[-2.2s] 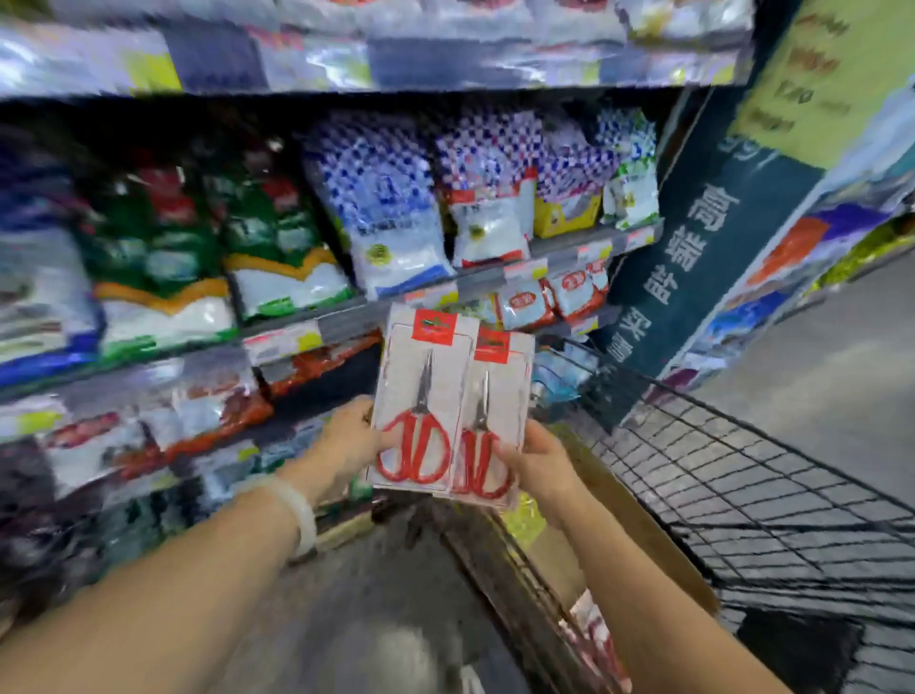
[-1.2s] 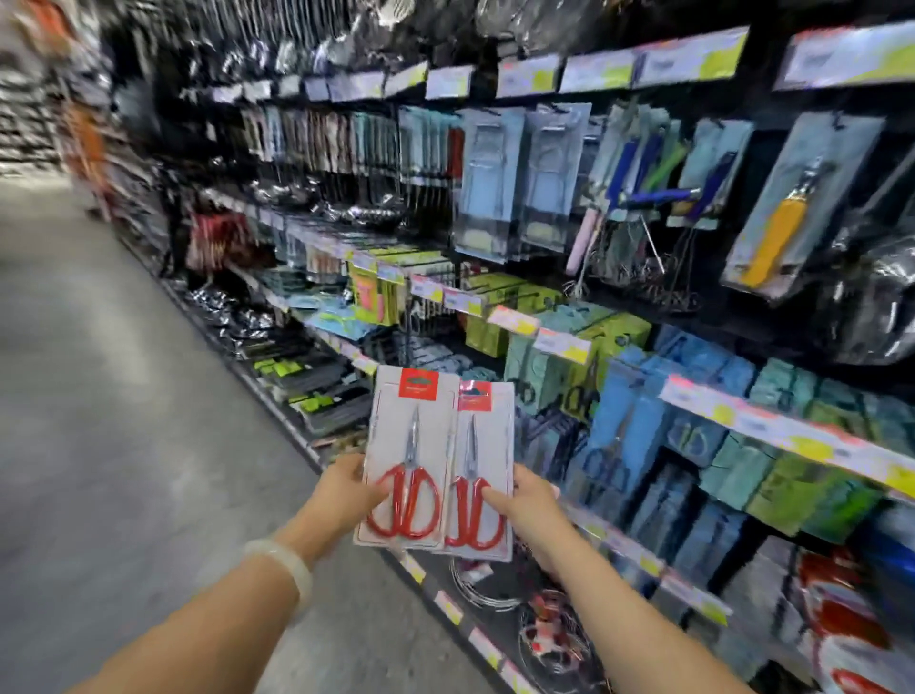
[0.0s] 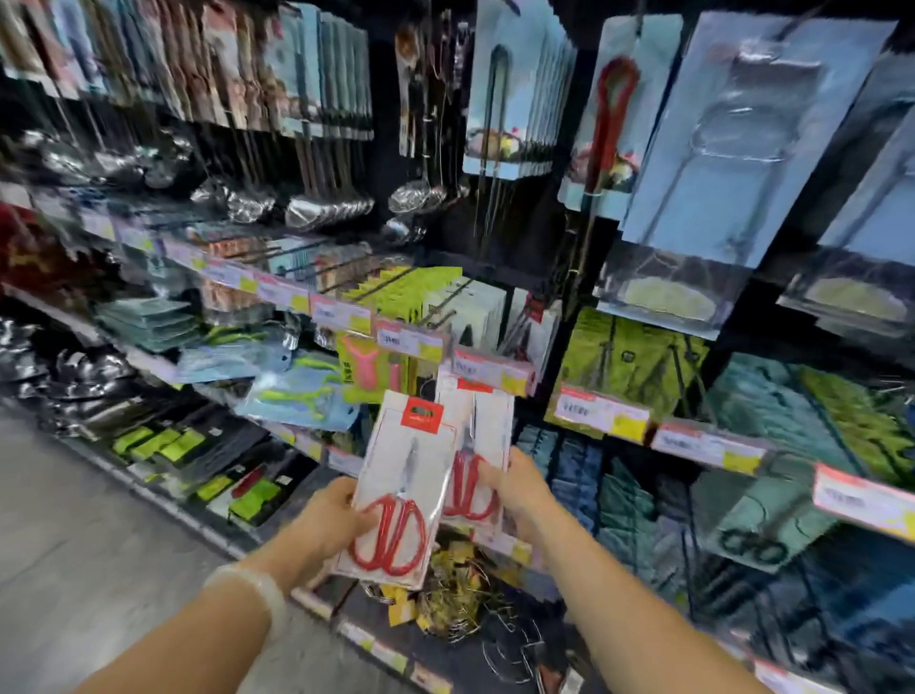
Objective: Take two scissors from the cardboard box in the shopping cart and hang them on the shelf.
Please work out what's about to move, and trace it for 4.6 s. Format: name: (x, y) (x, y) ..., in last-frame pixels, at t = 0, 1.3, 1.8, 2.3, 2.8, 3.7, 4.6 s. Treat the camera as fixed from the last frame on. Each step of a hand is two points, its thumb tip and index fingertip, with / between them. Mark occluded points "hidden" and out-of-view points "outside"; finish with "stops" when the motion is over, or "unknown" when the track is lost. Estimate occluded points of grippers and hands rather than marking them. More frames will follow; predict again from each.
red scissors on white card: (399, 489) (482, 423) (482, 430) (487, 420) hidden hidden hidden
red scissors on white card: (475, 451) (522, 340) (522, 340) (522, 340) hidden hidden hidden
left hand: (381, 514)/(377, 499) (462, 446)/(464, 432) (463, 450)/(467, 441) (462, 436)/(459, 426) (550, 552)/(565, 504) unknown
right hand: (474, 466)/(470, 456) (495, 433)/(496, 416) (497, 440)/(499, 427) (503, 433)/(509, 428) (590, 583)/(616, 545) unknown

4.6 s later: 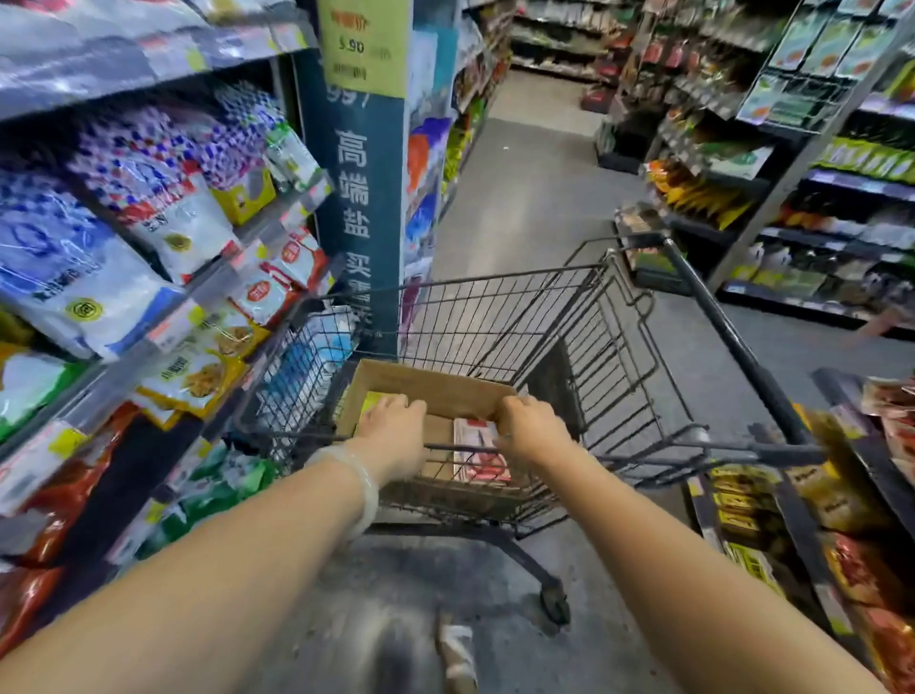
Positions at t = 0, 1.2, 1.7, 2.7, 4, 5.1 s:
red kitchen scissors on red-edged card: (480, 449) (474, 449) (472, 446) (416, 430) hidden hidden
left hand: (425, 443)/(421, 401) (455, 446)/(441, 446) (463, 438)/(440, 447) (412, 432)/(406, 432) unknown
right hand: (494, 433)/(503, 408) (468, 455)/(484, 443) (473, 445)/(482, 437) (477, 440)/(483, 444) unknown

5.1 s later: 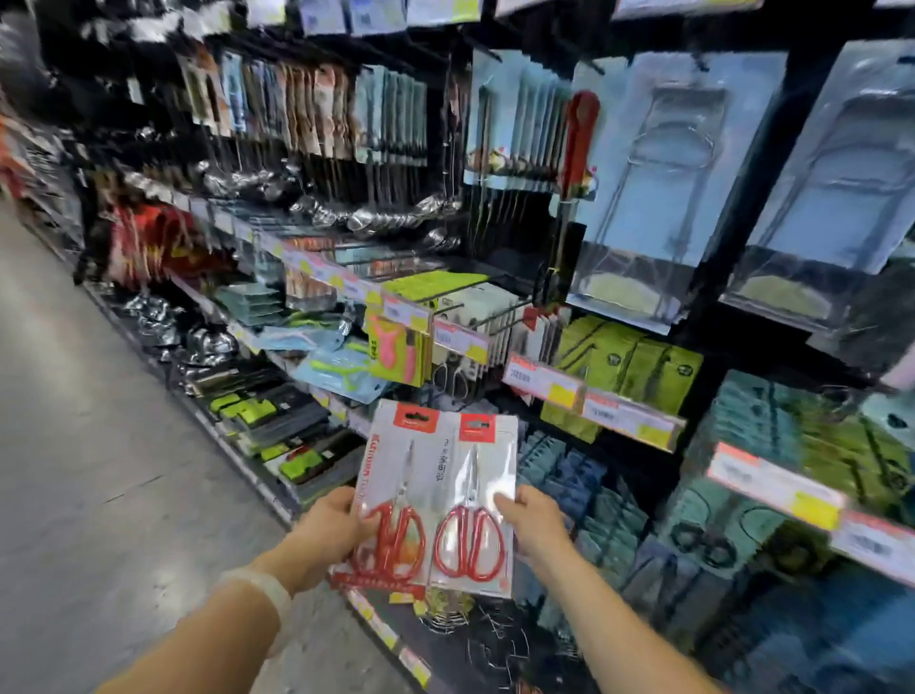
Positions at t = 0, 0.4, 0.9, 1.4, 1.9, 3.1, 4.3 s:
red kitchen scissors on red-edged card: (396, 497) (349, 376) (369, 379) (365, 385) (370, 392) (435, 392) (516, 341)
red scissors on white card: (475, 502) (431, 388) (436, 395) (446, 380) (469, 378) (494, 318) hidden
left hand: (384, 518)/(378, 510) (360, 407)/(359, 405) (366, 416)/(376, 411) (363, 422)/(375, 416) (367, 427)/(376, 420) (424, 417)/(430, 410) (598, 620)/(646, 579)
right hand: (494, 498)/(491, 504) (455, 396)/(452, 410) (465, 409)/(458, 418) (473, 393)/(464, 391) (478, 402)/(497, 421) (462, 421)/(466, 424) (659, 686)/(703, 657)

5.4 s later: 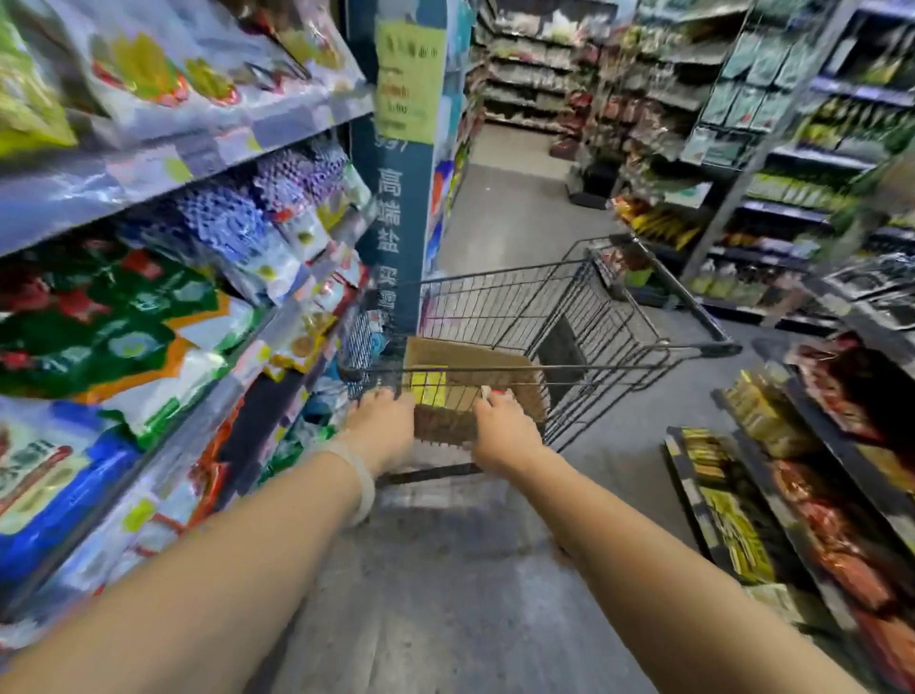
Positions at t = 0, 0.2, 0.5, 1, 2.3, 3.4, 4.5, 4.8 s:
red scissors on white card: hidden hidden (497, 403) (497, 403) (494, 391) (453, 371) outside hidden
red scissors on white card: hidden hidden hidden hidden hidden (492, 337) outside hidden
left hand: (409, 440)/(404, 399) (414, 390)/(410, 365) (439, 362)/(434, 338) (469, 363)/(459, 358) (484, 391)/(469, 396) (453, 369)/(446, 375) outside unknown
right hand: (469, 441)/(479, 411) (470, 396)/(479, 369) (492, 358)/(500, 345) (506, 370)/(509, 369) (500, 388)/(501, 388) (496, 378)/(494, 379) outside unknown

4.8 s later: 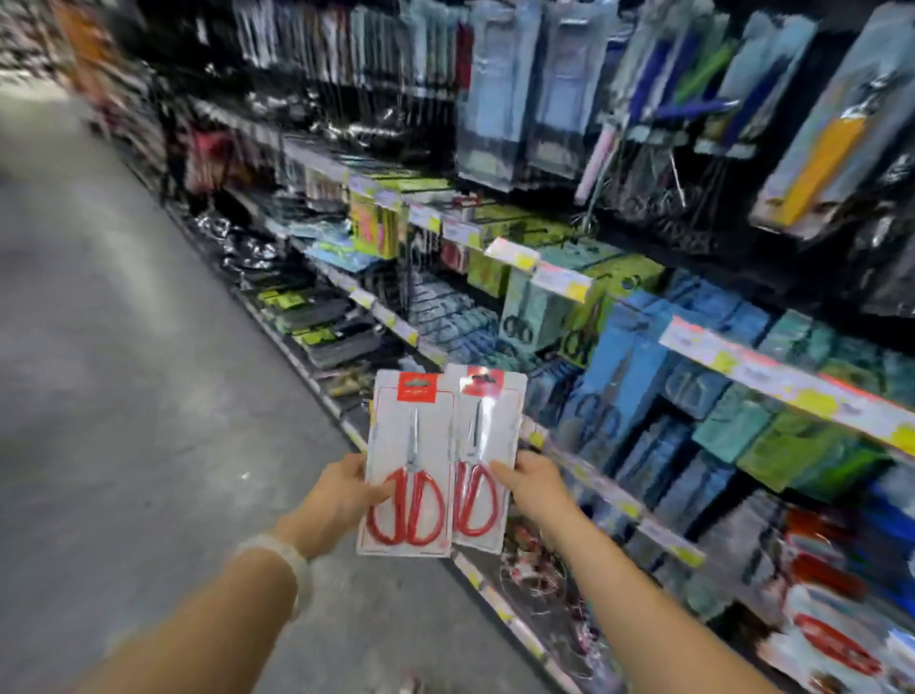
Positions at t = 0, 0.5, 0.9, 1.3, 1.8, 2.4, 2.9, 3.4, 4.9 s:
red scissors on white card: (409, 462) (336, 301) (320, 258) (321, 232) (331, 243) (331, 240) (328, 237) (354, 237) (423, 196)
red scissors on white card: (483, 456) (393, 301) (373, 260) (364, 220) (376, 227) (377, 226) (390, 234) (414, 187) hidden
left hand: (398, 490)/(396, 477) (336, 329)/(332, 322) (324, 282)/(319, 278) (324, 252)/(326, 255) (329, 262)/(334, 264) (330, 261)/(335, 260) (329, 260)/(335, 257) (353, 255)/(355, 253) (447, 349)/(470, 340)
right hand: (492, 464)/(488, 471) (405, 316)/(404, 321) (391, 276)/(390, 282) (381, 240)/(386, 245) (392, 247)/(396, 251) (397, 245)/(398, 252) (404, 249)/(420, 261) (369, 257)/(375, 252) (472, 384)/(500, 380)

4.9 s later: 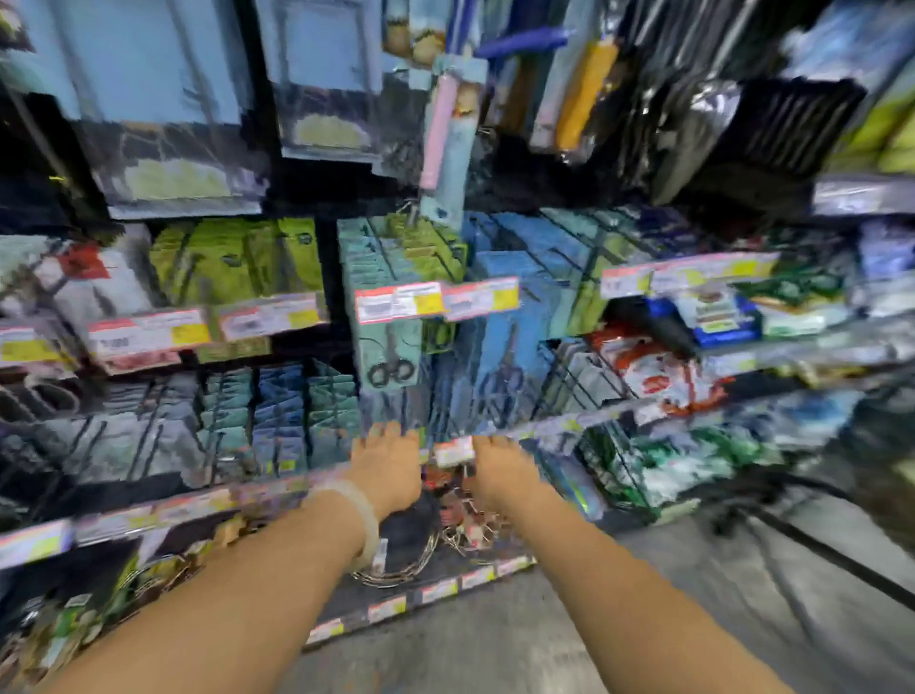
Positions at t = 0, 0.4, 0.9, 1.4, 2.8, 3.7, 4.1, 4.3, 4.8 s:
left hand: (409, 471)/(405, 433) (752, 523)/(748, 486) outside outside outside outside outside outside outside
right hand: (472, 473)/(479, 439) (832, 555)/(845, 529) outside outside outside outside outside outside outside

